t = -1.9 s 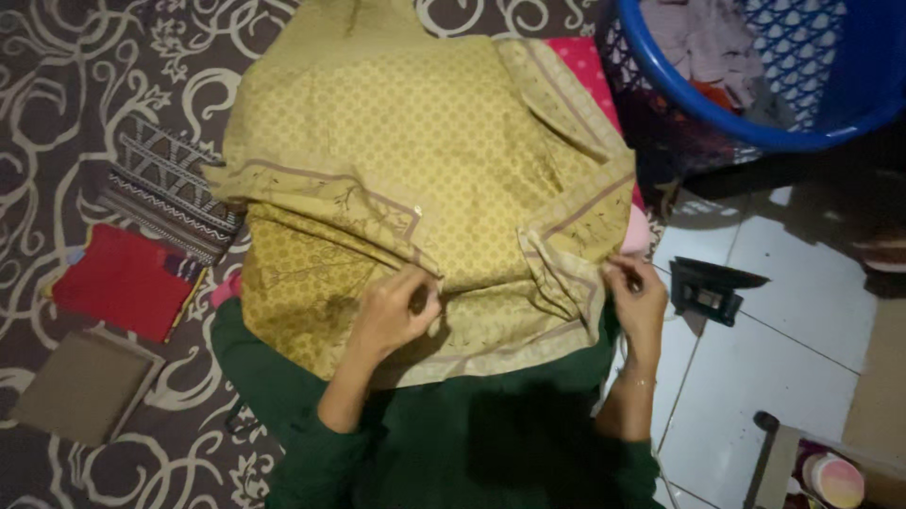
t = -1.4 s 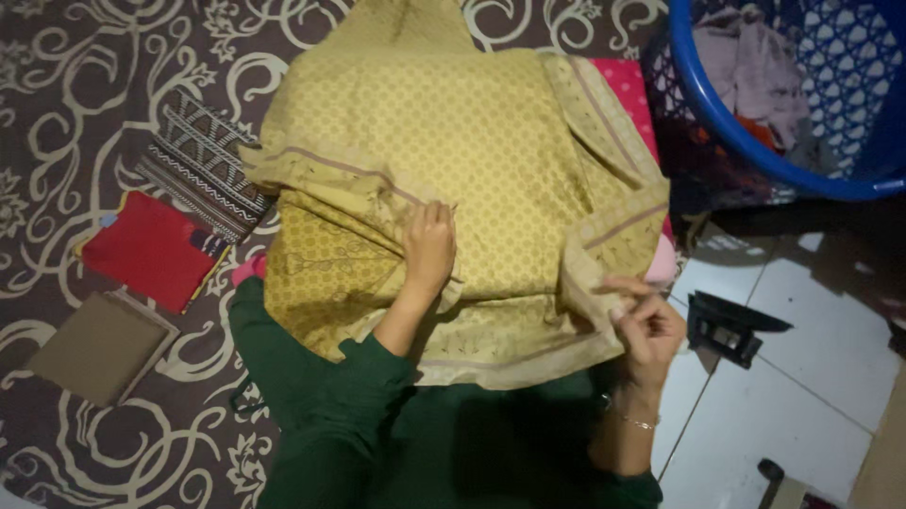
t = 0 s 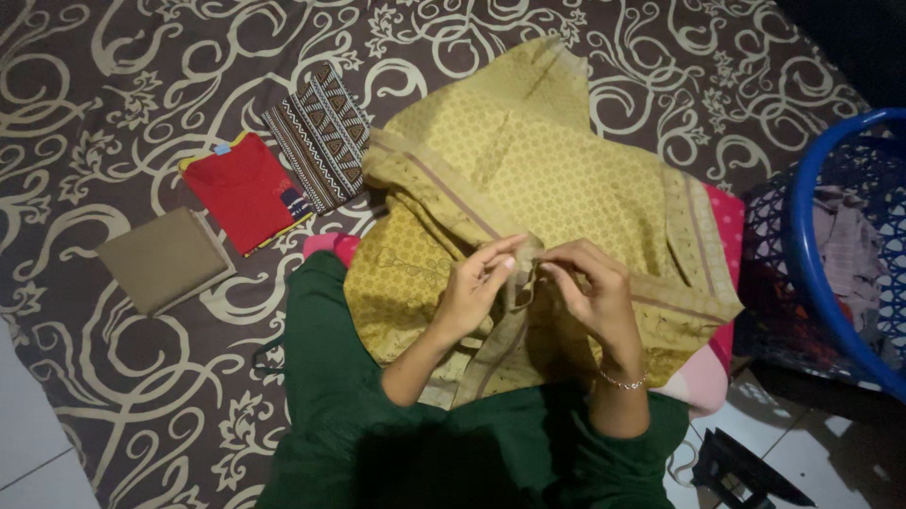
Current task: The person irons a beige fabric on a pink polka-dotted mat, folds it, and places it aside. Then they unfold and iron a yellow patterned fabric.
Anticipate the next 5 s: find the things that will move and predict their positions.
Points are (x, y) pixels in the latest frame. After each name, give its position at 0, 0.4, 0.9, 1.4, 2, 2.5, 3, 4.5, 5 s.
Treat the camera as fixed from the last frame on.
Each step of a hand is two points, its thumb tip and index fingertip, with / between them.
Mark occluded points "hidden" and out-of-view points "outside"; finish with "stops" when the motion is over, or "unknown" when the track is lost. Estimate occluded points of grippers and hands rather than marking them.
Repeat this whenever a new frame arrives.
yellow patterned fabric: (524, 226) (521, 222) (531, 222) (562, 252) (559, 266) (629, 262) (647, 300) (586, 252) outside
left hand: (511, 263)/(517, 238) (522, 273)/(516, 217) (544, 295)/(518, 225) (468, 257)/(461, 227) (433, 97)/(421, 85) (704, 29)/outside (692, 429)/(724, 357) (524, 195)/(512, 176) unknown
right hand: (549, 266)/(544, 255) (547, 274)/(528, 238) (568, 265)/(560, 257) (844, 431)/(844, 445) (694, 451)/(688, 450) (730, 477)/(719, 472) outside (667, 271)/(692, 236) outside

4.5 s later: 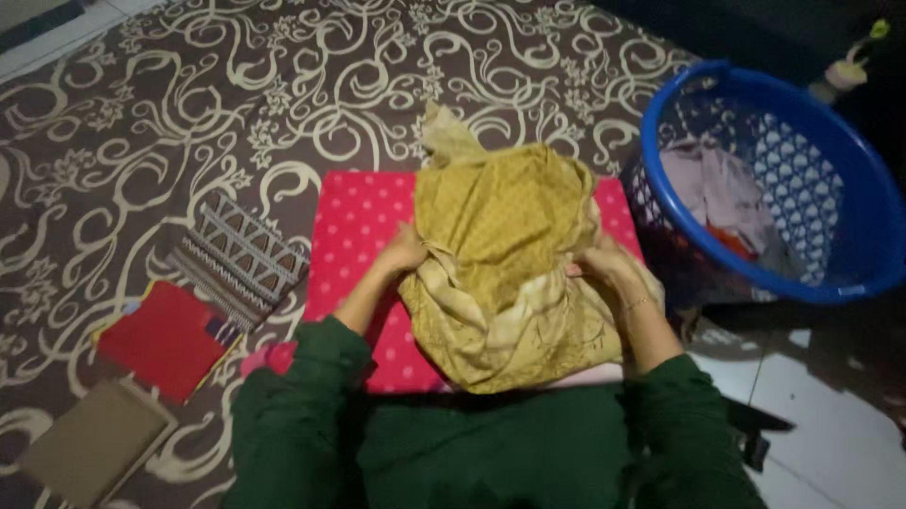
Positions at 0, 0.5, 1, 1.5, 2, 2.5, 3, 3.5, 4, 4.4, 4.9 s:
yellow patterned fabric: (507, 262) (446, 6) (454, 51) (425, 179) (437, 235) (477, 312) (458, 279) (454, 271) (452, 280) stops
right hand: (579, 250)/(586, 213) outside outside (683, 196)/(682, 199) (661, 299)/(670, 291) (690, 456)/(689, 446) (591, 218)/(591, 214) (581, 178)/(590, 173) (577, 176)/(590, 183) (586, 176)/(591, 180) (607, 184)/(607, 174)

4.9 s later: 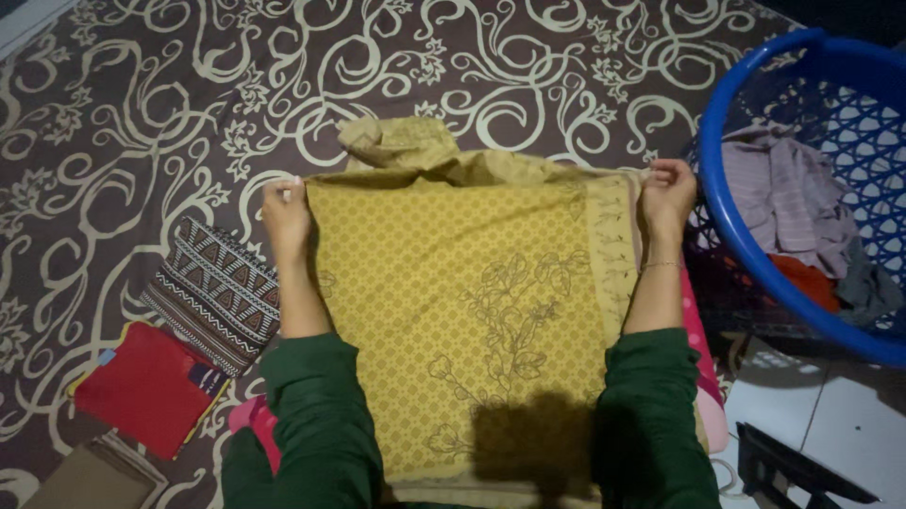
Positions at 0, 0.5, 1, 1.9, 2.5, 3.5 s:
yellow patterned fabric: (464, 300) (465, 299) (470, 302) (474, 300) (507, 373) (458, 382)
left hand: (298, 182)/(287, 187) (295, 191)/(260, 192) (303, 199)/(271, 189) (307, 201)/(280, 196) (172, 478)/(127, 475) (377, 303)/(352, 298)
right hand: (650, 174)/(651, 161) (650, 178)/(647, 174) (629, 199)/(644, 206) (630, 186)/(641, 195) (883, 438)/outside (542, 257)/(550, 262)

